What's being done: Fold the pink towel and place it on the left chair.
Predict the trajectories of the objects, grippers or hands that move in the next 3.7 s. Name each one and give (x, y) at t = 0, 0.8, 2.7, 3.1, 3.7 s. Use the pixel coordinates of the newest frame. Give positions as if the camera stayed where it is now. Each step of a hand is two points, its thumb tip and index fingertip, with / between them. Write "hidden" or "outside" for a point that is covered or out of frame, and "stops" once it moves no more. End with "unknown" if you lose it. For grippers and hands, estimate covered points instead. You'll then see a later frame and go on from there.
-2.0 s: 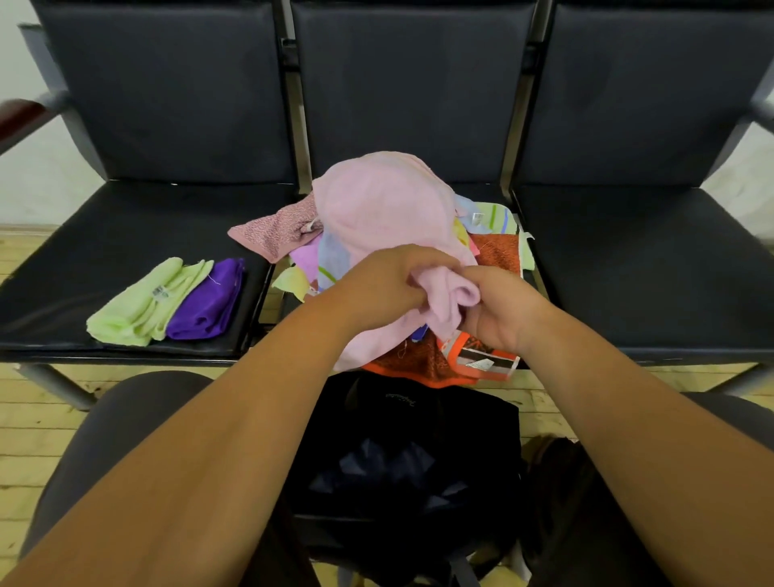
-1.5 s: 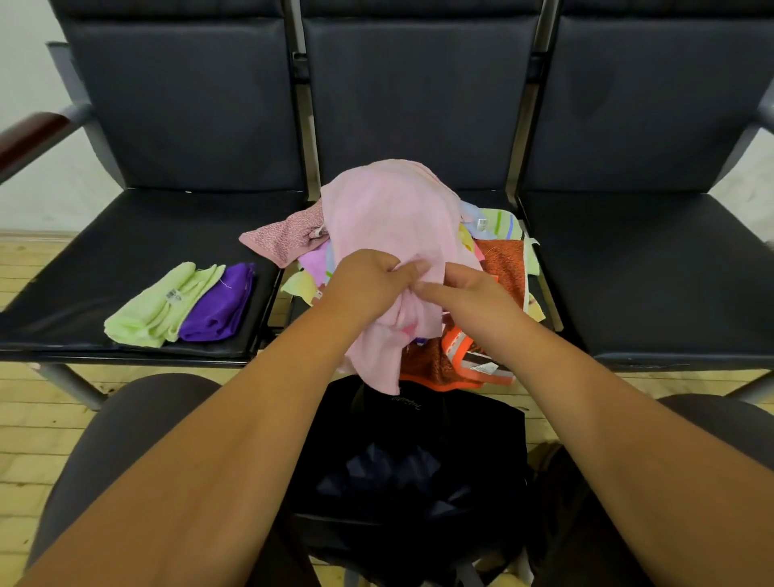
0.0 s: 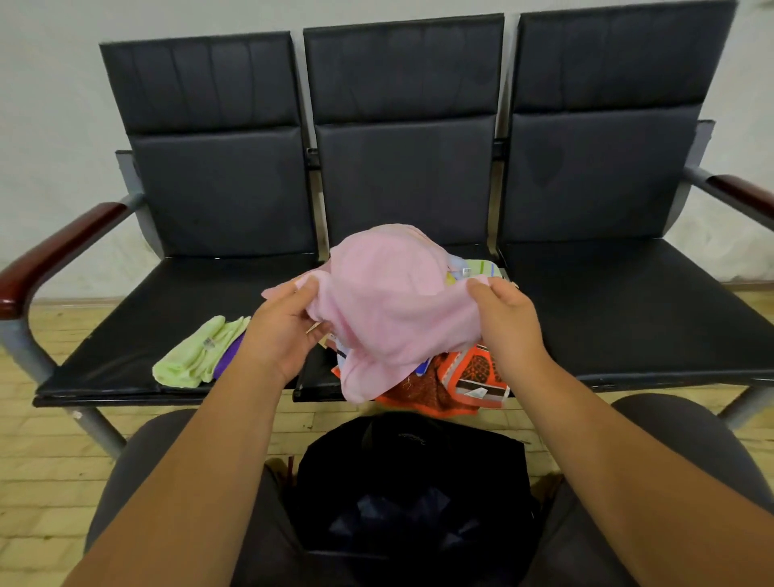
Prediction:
pink striped towel: (397, 303) (395, 117) (405, 270) (414, 281) (422, 197)
left hand: (315, 282)/(325, 278) outside (400, 6)/(404, 26) outside/(420, 38) (377, 3)/(402, 12)
right hand: (475, 283)/(468, 297) outside unknown

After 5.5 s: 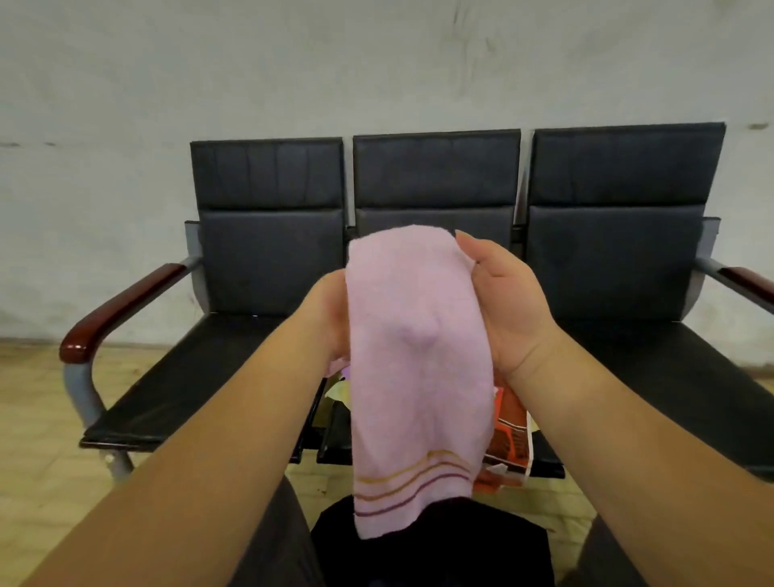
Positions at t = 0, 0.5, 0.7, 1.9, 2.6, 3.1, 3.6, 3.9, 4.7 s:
pink striped towel: (415, 357) (425, 448) (436, 470) (413, 428) (416, 409) (406, 452) (414, 437) (414, 434) (442, 470)
left hand: (377, 282)/(382, 287) (409, 375)/(423, 380) (417, 399)/(429, 397) (387, 391)/(356, 354) (381, 368)/(372, 350) (378, 407)/(370, 399) (376, 385)/(368, 384) (378, 383)/(372, 382) (418, 414)/(429, 441)
right hand: (456, 245)/(417, 246) (465, 357)/(449, 355) (466, 398)/(453, 408) (450, 382)/(448, 361) (452, 364)/(455, 346) (437, 429)/(445, 432) (441, 396)/(448, 395) (440, 393)/(448, 392) (458, 384)/(452, 386)

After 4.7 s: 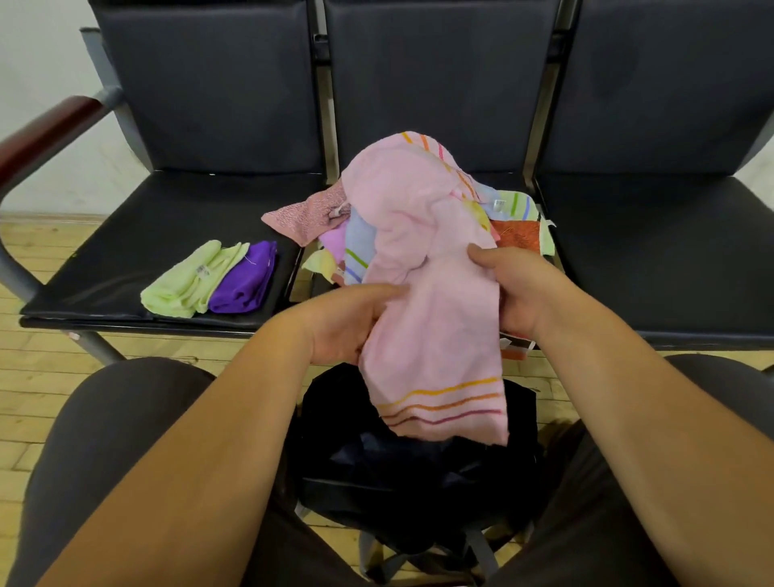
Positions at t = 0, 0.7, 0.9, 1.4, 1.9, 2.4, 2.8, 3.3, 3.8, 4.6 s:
pink striped towel: (438, 351) (423, 301) (415, 302) (406, 296) (403, 278) (417, 285) (412, 264) (410, 279) (401, 295) (267, 240)
left hand: (409, 288)/(422, 319) (363, 240)/(371, 224) (389, 278)/(400, 252) (378, 305)/(378, 259) (368, 257)/(366, 266) (374, 271)/(391, 262) (365, 271)/(383, 239) (341, 235)/(365, 251) (375, 306)/(379, 295) (242, 242)/(233, 249)
right hand: (464, 250)/(455, 253) (462, 231)/(442, 241) (446, 273)/(431, 246) (422, 293)/(425, 253) (426, 268)/(439, 273) (440, 262)/(428, 265) (452, 267)/(437, 237) (457, 236)/(445, 229) (433, 257)/(427, 248) (293, 225)/(306, 213)

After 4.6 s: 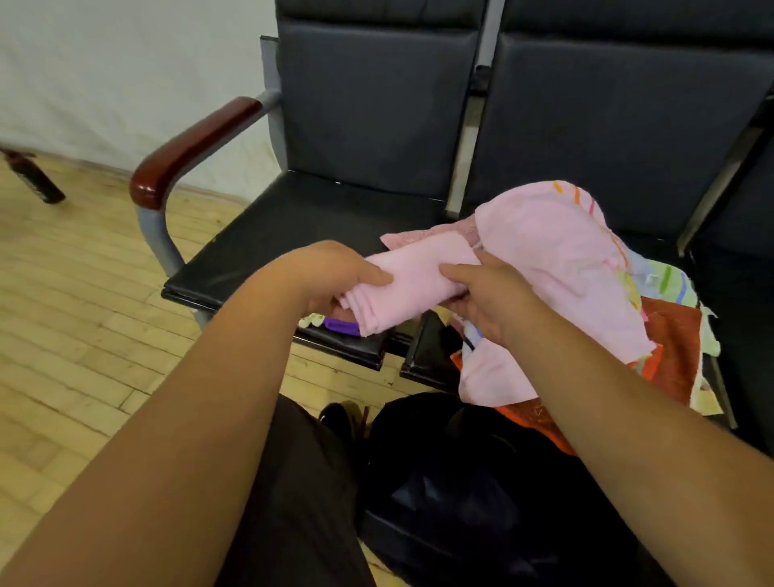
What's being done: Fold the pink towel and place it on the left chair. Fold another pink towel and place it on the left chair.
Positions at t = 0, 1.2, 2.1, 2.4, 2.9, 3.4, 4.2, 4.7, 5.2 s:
pink striped towel: (411, 281) (361, 282) (371, 296) stops
pink striped towel: (556, 266) (556, 266) (551, 279) (561, 273) (566, 256) (578, 260) (568, 272) (596, 278) (768, 136)
left hand: (394, 284)/(377, 284) (356, 274)/(341, 266) (535, 354)/(511, 342) (566, 316)/(568, 320) (544, 312)/(537, 271) (587, 331)/(592, 330) (501, 230)/(517, 238) (505, 222)/(521, 223) outside
right hand: (439, 270)/(449, 256) (392, 259)/(397, 264) (587, 349)/(588, 327) (584, 381)/(581, 324) (636, 316)/(619, 306) (604, 339)/(600, 358) (705, 325)/(678, 320) outside outside

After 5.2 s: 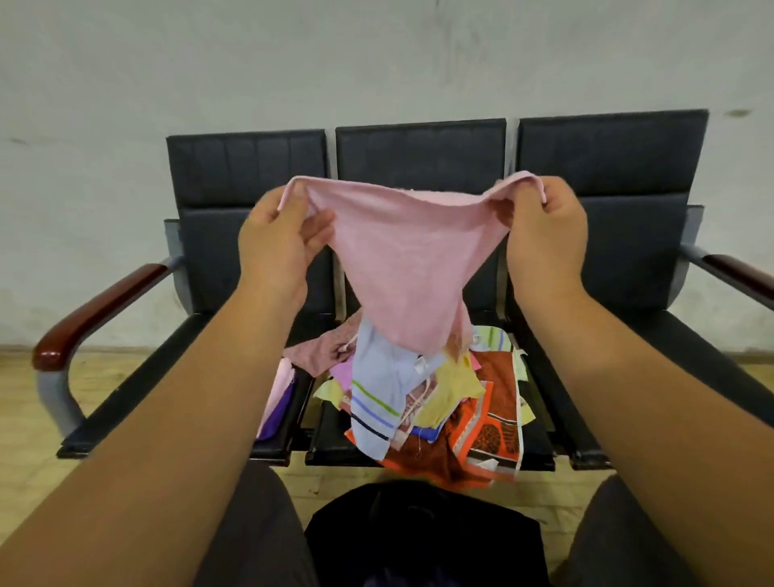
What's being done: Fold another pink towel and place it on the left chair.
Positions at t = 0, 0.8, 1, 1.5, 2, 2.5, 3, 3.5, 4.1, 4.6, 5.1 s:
pink striped towel: (411, 260) (444, 225) (423, 230) (404, 243) (414, 254) (402, 301) (401, 306) (389, 322) (377, 326) (372, 328) (378, 326)
left hand: (300, 193)/(309, 191) outside outside outside/(230, 39) outside (392, 62)/(408, 59) (394, 94)/(404, 108) (372, 125)/(366, 135) (353, 140)/(347, 115) (349, 143)/(344, 121) (354, 146)/(349, 120)
right hand: (525, 184)/(507, 191) outside outside outside/(575, 20) outside (410, 74)/(385, 82) (404, 95)/(381, 93) (386, 127)/(375, 120) (361, 130)/(374, 131) (356, 141)/(367, 139) (366, 141)/(377, 147)

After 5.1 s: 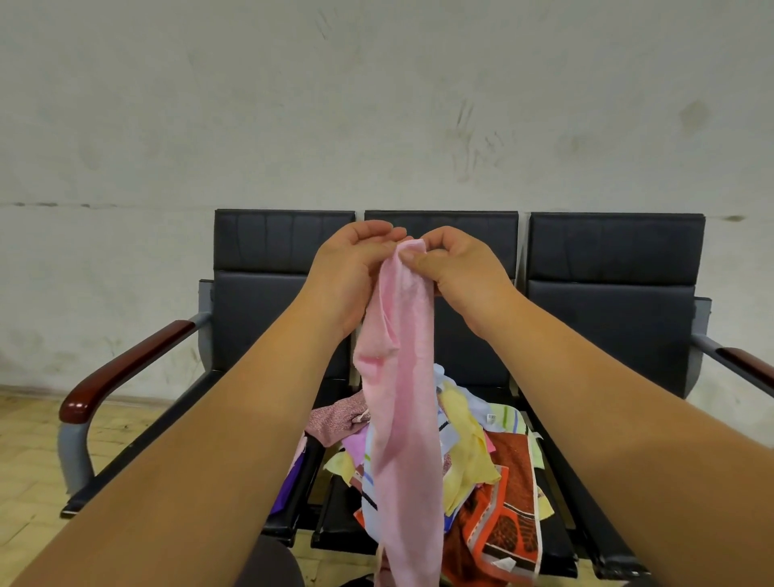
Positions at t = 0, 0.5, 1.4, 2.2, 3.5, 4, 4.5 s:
pink striped towel: (403, 409) (415, 401) (413, 394) (417, 371) (427, 474) (438, 516) (434, 522)
left hand: (394, 253)/(392, 231) (383, 316)/(394, 281) (359, 220)/(363, 253) (361, 167)/(369, 203) (440, 439)/(448, 424) (416, 479)/(437, 451) (419, 474)/(425, 465)
right hand: (405, 249)/(413, 253) (442, 229)/(447, 233) (476, 230)/(482, 243) (473, 188)/(472, 203) (480, 369)/(461, 369) (469, 448)/(444, 471) (446, 479)/(430, 472)

